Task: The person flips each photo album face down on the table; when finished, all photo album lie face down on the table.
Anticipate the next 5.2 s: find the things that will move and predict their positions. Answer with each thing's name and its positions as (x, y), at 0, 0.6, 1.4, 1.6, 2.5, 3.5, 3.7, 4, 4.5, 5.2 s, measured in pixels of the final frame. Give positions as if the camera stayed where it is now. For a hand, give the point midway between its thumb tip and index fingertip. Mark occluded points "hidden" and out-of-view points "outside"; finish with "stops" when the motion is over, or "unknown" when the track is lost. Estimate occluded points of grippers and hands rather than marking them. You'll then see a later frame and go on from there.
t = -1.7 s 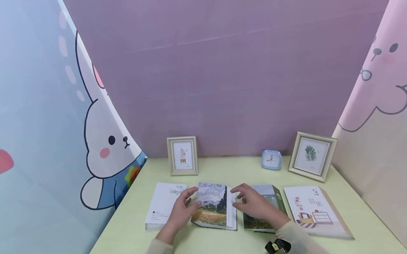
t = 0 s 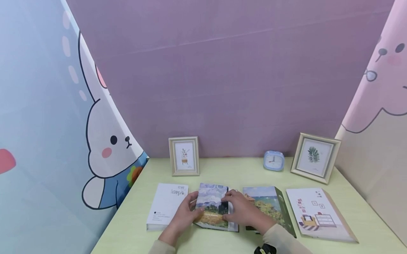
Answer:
wheat field painting photo album: (215, 207) (215, 207) (215, 204) (215, 204) (210, 200) (210, 200) (210, 200) (210, 199) (212, 200) (221, 201)
left hand: (200, 200) (198, 203) (198, 197) (198, 196) (197, 194) (201, 196) (202, 197) (203, 197) (206, 200) (213, 207)
right hand: (219, 211) (219, 212) (218, 209) (217, 208) (212, 202) (211, 198) (212, 197) (213, 196) (216, 194) (228, 194)

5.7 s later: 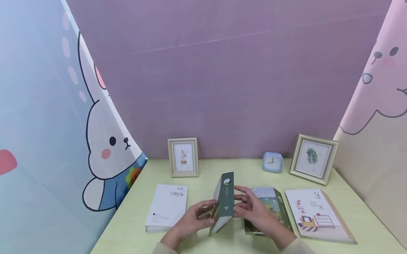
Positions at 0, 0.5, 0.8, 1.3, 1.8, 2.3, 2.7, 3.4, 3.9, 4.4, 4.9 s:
right hand: (233, 196) (236, 199) (236, 200) (236, 198) (235, 201) (236, 204) (236, 209) (235, 211) (234, 215) stops

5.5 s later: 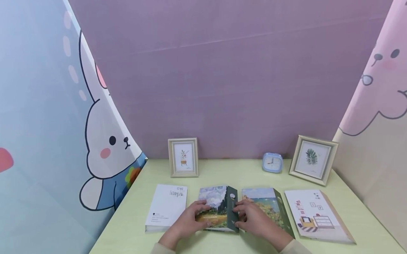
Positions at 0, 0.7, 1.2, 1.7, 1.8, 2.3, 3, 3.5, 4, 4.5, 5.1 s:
left hand: (210, 216) (209, 217) (205, 211) (192, 201) (187, 199) (165, 197) (151, 196) (150, 197) stops
right hand: (233, 219) (231, 221) (226, 214) (216, 206) (214, 206) (204, 204) (193, 205) (187, 208) (180, 213) (177, 220) (176, 221)

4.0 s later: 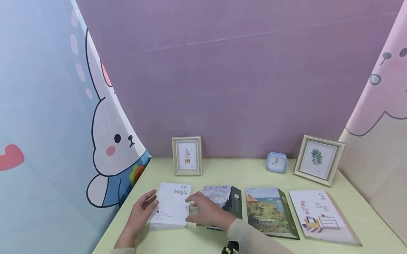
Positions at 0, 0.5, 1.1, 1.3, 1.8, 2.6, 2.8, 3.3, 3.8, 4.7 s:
left hand: (155, 195) (156, 197) (156, 198) (155, 196) (155, 195) (156, 191) (156, 191) (158, 191) (160, 191) (168, 193)
right hand: (184, 211) (181, 218) (180, 220) (180, 219) (180, 218) (177, 210) (176, 208) (175, 205) (175, 201) (181, 195)

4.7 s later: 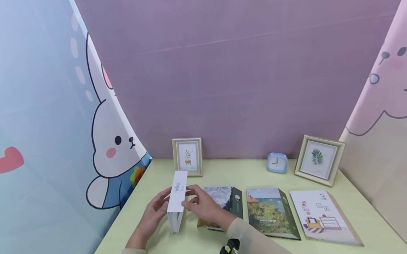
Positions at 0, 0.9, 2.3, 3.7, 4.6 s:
left hand: (169, 194) (173, 200) stops
right hand: (181, 196) (188, 194) (187, 204) (186, 208) (186, 209)

